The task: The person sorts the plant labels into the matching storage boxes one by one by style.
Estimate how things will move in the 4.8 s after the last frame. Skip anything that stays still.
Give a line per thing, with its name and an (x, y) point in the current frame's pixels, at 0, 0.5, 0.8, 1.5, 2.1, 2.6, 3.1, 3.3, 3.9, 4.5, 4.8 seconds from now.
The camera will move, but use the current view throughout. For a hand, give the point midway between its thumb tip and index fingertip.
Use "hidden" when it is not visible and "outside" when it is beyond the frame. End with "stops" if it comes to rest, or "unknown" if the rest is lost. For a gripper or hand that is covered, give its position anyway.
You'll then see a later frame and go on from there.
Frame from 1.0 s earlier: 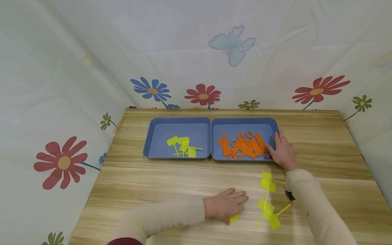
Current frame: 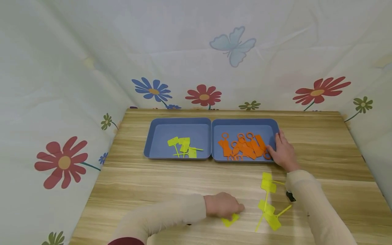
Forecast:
yellow T-shaped plant label: (230, 220) (224, 197) (220, 168) (203, 132) (199, 140) stops
left hand: (228, 213) (222, 188) (217, 160) (194, 131) (190, 139) (190, 144) (192, 141) (197, 138) (232, 159) (259, 195) (266, 213)

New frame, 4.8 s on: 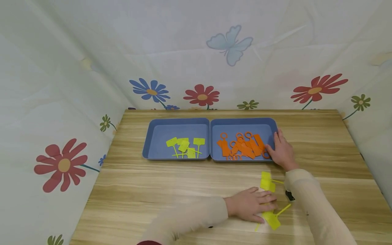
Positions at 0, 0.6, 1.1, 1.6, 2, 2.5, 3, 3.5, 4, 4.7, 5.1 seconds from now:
yellow T-shaped plant label: (269, 186) (266, 185) (252, 179) (242, 178) (241, 178) (243, 178) (242, 178) (234, 185) (229, 164) (193, 130) (185, 134)
yellow T-shaped plant label: (265, 206) (264, 206) (247, 200) (233, 196) (229, 193) stops
yellow T-shaped plant label: (273, 220) (269, 219) (251, 213) (233, 209) (231, 206) stops
yellow T-shaped plant label: (266, 178) (265, 177) (256, 173) (249, 174) stops
left hand: (266, 212) (261, 217) (244, 210) (230, 206) (230, 181) (236, 175) (235, 177) (224, 180) (220, 159) (186, 131) (179, 135)

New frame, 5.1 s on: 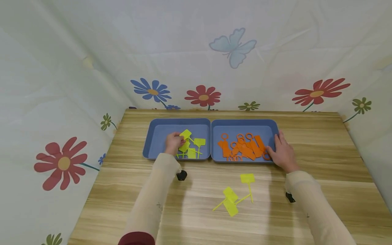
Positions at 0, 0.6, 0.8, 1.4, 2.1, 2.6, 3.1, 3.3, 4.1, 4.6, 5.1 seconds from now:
left hand: (180, 135) (177, 137) (175, 136) (184, 128) (221, 160) (230, 188) (226, 193) stops

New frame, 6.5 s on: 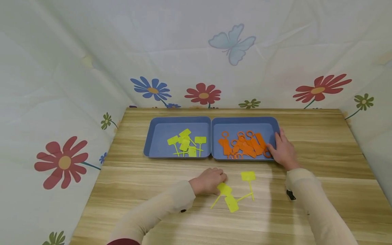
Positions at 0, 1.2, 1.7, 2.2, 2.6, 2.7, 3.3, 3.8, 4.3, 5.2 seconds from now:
yellow T-shaped plant label: (224, 189) (225, 193) (226, 192) (224, 188) (224, 188) (224, 188) (223, 187) (222, 186) (216, 182) (191, 136)
left hand: (217, 187) (226, 187) (224, 186) (221, 181) (218, 184) (218, 184) (217, 183) (215, 179) (212, 174) (184, 132)

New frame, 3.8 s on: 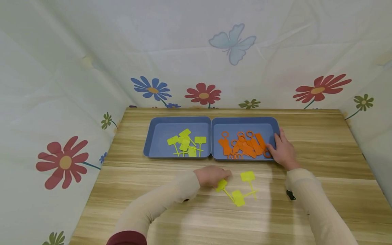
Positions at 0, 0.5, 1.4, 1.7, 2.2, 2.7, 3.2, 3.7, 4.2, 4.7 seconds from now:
yellow T-shaped plant label: (222, 186) (216, 182) (191, 136) (180, 136) (171, 146) (168, 151) stops
left hand: (215, 180) (212, 174) (184, 131) (172, 133) (162, 144) (160, 149) (166, 139) (212, 143) (235, 179) unknown

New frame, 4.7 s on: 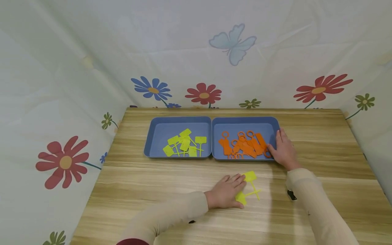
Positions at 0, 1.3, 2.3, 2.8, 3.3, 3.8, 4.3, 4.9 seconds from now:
yellow T-shaped plant label: hidden (241, 196) (238, 192) (230, 194) (221, 186) (206, 154) (186, 135) (169, 140)

